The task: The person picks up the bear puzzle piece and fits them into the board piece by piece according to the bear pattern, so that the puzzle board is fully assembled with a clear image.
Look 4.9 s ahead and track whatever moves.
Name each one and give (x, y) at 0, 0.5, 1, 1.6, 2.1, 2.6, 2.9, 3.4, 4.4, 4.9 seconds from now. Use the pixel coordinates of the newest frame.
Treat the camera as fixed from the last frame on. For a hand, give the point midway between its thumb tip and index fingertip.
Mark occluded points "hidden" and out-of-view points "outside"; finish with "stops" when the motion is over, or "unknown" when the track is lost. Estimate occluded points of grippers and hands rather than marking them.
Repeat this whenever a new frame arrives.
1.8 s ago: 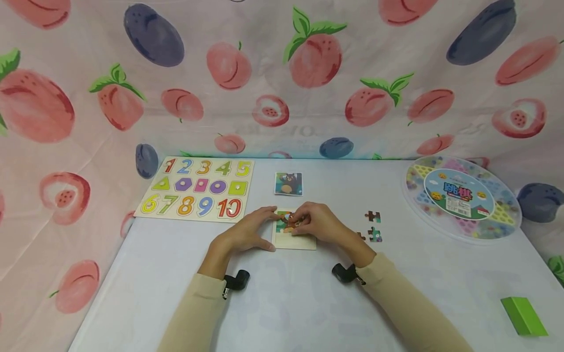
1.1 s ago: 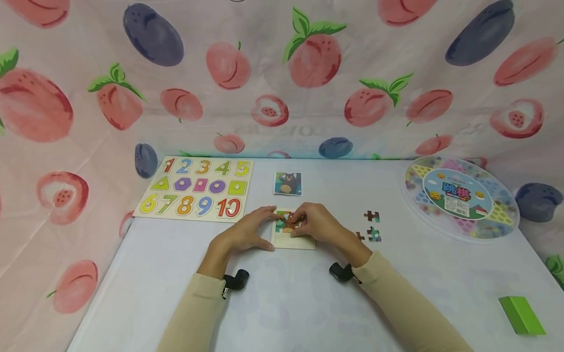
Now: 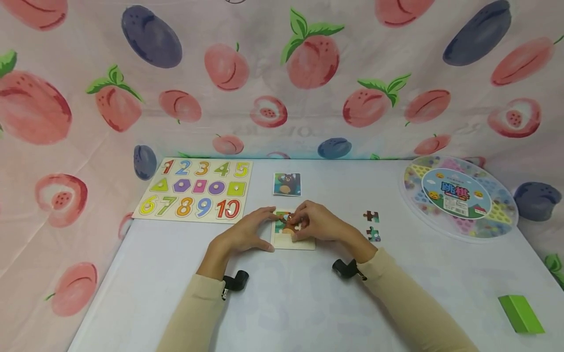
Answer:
dark brown and green jigsaw piece: (371, 216) (371, 216) (371, 216) (371, 216) (371, 216) (372, 216) (371, 216) (364, 209) (333, 213) (311, 220)
right hand: (293, 231) (312, 212) (354, 203) (375, 212) (375, 215) (375, 217) (375, 217) (368, 212) (338, 214) (314, 221)

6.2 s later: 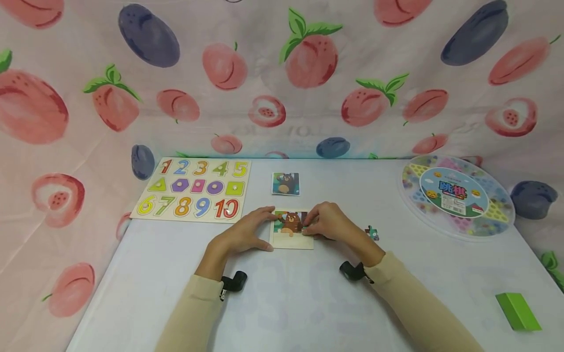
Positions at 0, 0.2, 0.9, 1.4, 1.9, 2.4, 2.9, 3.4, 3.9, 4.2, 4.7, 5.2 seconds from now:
teal corner jigsaw piece: (329, 234) (329, 234) (329, 234) (329, 234) (329, 234) (329, 234) (330, 233) (331, 233) (328, 225) (324, 221) (310, 227) (291, 232)
right hand: (305, 229) (306, 230) (306, 229) (316, 222) (327, 227) (328, 232) (329, 235) (330, 234) (328, 226) (324, 222) (310, 230) (292, 233)

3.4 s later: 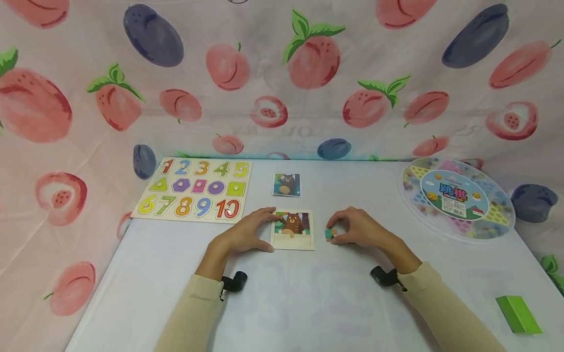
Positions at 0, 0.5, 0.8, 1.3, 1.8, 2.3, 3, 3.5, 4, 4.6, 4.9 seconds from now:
teal corner jigsaw piece: (331, 234) (329, 226) (325, 222) (311, 228) (292, 233) (282, 235) stops
right hand: (331, 235) (329, 227) (325, 223) (311, 231) (293, 234) (283, 236) stops

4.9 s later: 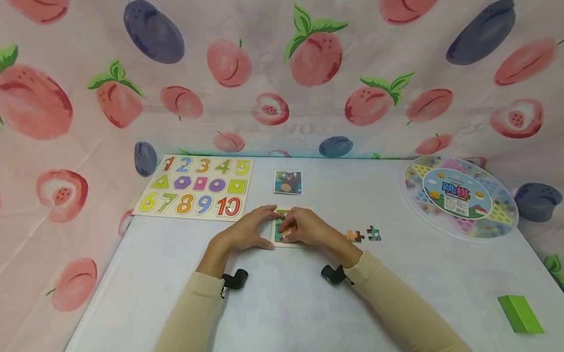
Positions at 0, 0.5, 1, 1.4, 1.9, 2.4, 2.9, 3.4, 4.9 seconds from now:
tan and brown belly jigsaw piece: (354, 236) (354, 236) (354, 236) (354, 236) (354, 236) (354, 236) (354, 236) (354, 236) (334, 228)
right hand: (283, 237) (283, 238) (297, 226) (328, 215) (355, 233) (357, 238) (357, 239) (357, 237) (339, 229)

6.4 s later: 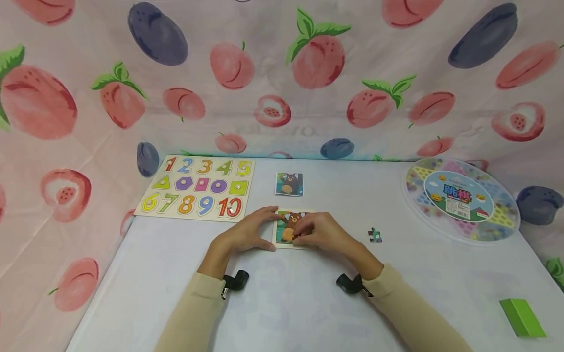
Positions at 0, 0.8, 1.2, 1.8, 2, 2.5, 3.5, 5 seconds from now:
right hand: (294, 239) (296, 241) (297, 241) (298, 239) (304, 234) (332, 221) (378, 235) (371, 232)

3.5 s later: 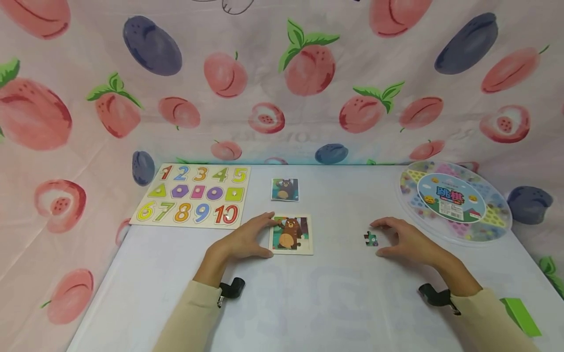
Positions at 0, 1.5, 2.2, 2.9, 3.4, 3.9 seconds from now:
green and purple corner jigsaw piece: (371, 240) (367, 235) (319, 230) (303, 241) (302, 242) hidden
right hand: (373, 238) (367, 234) (322, 233) (304, 243) (303, 245) unknown

